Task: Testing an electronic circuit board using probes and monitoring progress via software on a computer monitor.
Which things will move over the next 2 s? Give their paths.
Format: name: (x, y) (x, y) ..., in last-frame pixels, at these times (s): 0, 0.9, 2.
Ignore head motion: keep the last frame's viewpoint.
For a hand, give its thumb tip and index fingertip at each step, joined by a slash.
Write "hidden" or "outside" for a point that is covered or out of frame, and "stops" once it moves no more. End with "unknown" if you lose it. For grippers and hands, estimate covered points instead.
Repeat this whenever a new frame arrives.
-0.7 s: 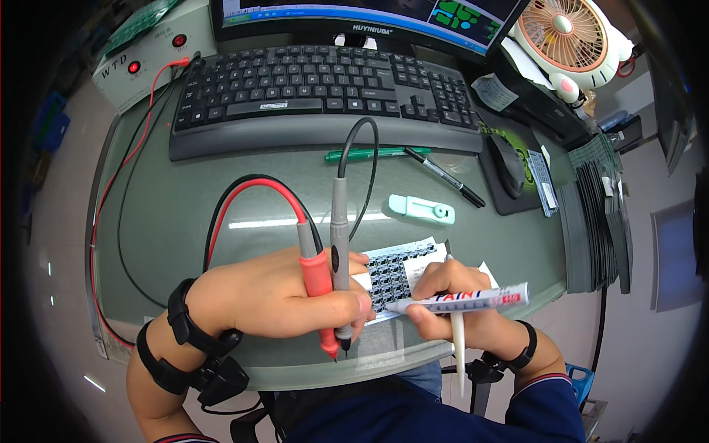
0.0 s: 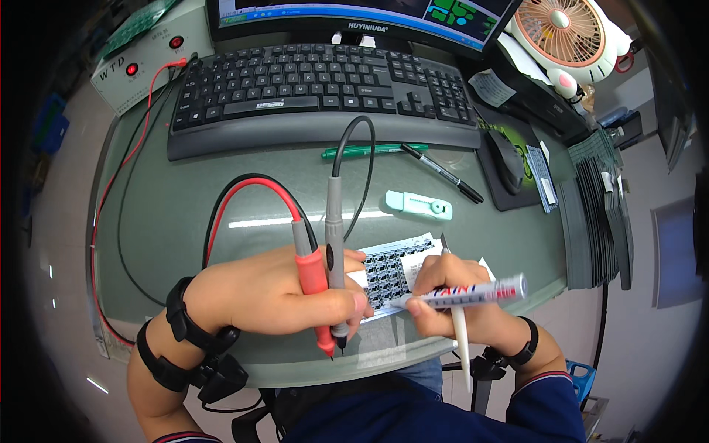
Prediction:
red and grey test probes: (323, 279) (295, 264) (296, 250)
white paint marker: (463, 295) (437, 216) (452, 198)
white pen-shaped craft knife: (459, 321) (460, 298) (443, 292)
left hand: (356, 298)/(344, 338) (342, 290)/(340, 334) (337, 262)/(332, 317)
right hand: (404, 311)/(424, 298) (376, 269)/(383, 240) (423, 303)/(426, 266)

